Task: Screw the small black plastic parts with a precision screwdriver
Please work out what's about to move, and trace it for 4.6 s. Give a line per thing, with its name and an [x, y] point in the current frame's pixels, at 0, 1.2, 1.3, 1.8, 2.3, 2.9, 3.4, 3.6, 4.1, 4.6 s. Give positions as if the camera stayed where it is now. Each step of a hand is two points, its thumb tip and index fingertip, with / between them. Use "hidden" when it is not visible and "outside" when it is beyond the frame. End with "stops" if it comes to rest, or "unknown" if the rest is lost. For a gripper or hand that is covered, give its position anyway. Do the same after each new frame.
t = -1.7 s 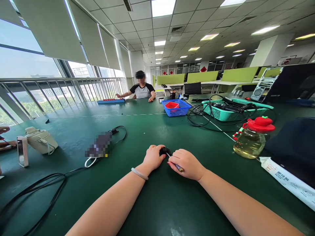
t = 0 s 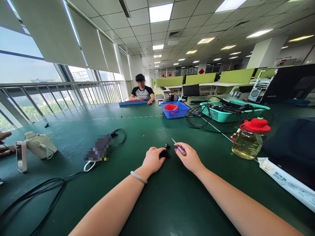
precision screwdriver: [180, 148] [181, 151] [181, 151] [182, 152] [181, 152] [175, 160] [175, 162] [175, 161] [175, 160] [179, 154]
left hand: [164, 159]/[166, 149] [168, 161]/[168, 153] [168, 162]/[169, 153] [168, 162]/[169, 153] [168, 162]/[168, 154] [168, 161]/[168, 154] [167, 161]/[168, 153] [167, 161]/[168, 153] [168, 161]/[169, 154] [170, 163]/[169, 154]
right hand: [176, 148]/[174, 147] [178, 145]/[176, 153] [178, 146]/[176, 153] [178, 147]/[177, 155] [176, 148]/[177, 157] [172, 159]/[173, 165] [171, 161]/[170, 166] [170, 160]/[171, 165] [170, 159]/[171, 165] [175, 149]/[175, 156]

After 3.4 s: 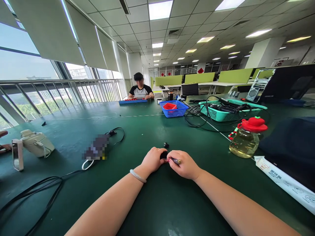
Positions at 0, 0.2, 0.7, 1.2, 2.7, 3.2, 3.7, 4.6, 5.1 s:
precision screwdriver: [174, 160] [173, 159] [173, 158] [177, 152] [177, 146] [178, 147] stops
small black plastic piece: [166, 146] [166, 146] [166, 146] [166, 146] [166, 146] [166, 146] [166, 146] [165, 151] [164, 152]
left hand: [166, 160]/[167, 151] [166, 159]/[167, 152] [166, 159]/[167, 153] [168, 161]/[168, 153] [157, 152]/[158, 152] [168, 156]/[169, 153] [160, 152]/[162, 150] [165, 156]/[166, 148] [164, 155]/[165, 152]
right hand: [169, 159]/[169, 164] [169, 158]/[169, 163] [169, 157]/[170, 163] [174, 147]/[174, 154] [176, 146]/[174, 146] [175, 147]/[173, 146] [175, 146]/[174, 147] [181, 140]/[179, 147] [181, 140]/[180, 147]

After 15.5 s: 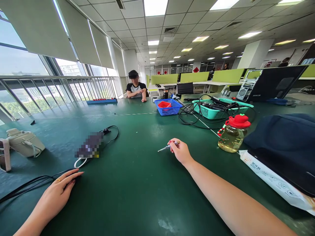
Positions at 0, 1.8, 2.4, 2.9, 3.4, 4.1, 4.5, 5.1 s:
precision screwdriver: [168, 146] [168, 147] [168, 147] [171, 144] [173, 146] [169, 152] [168, 154] [165, 161]
larger black plastic part: hidden [74, 179] [72, 180] [149, 154] [156, 150] stops
left hand: [74, 179]/[82, 173] [77, 177]/[78, 168] [78, 177]/[78, 171] [148, 157]/[153, 148] [158, 154]/[160, 142] [157, 154]/[157, 143] [158, 154]/[158, 149] [157, 153]/[158, 149]
right hand: [169, 141]/[168, 146] [169, 141]/[169, 147] [169, 141]/[169, 146] [169, 141]/[169, 145] [176, 138]/[173, 146] [169, 149]/[167, 154] [167, 151]/[166, 156] [162, 160]/[162, 163]

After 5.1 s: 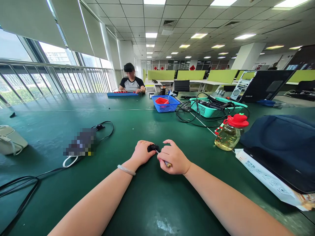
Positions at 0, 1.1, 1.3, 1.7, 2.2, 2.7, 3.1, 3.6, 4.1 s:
precision screwdriver: [164, 160] [165, 157] [167, 153] [169, 148] [168, 149] [163, 157] [161, 163] [163, 160] [161, 163]
right hand: [161, 159]/[160, 162] [158, 156]/[162, 160] [162, 150]/[164, 156] [164, 142]/[169, 150] [163, 143]/[168, 151] [157, 156]/[160, 160] [154, 163]/[159, 165] stops

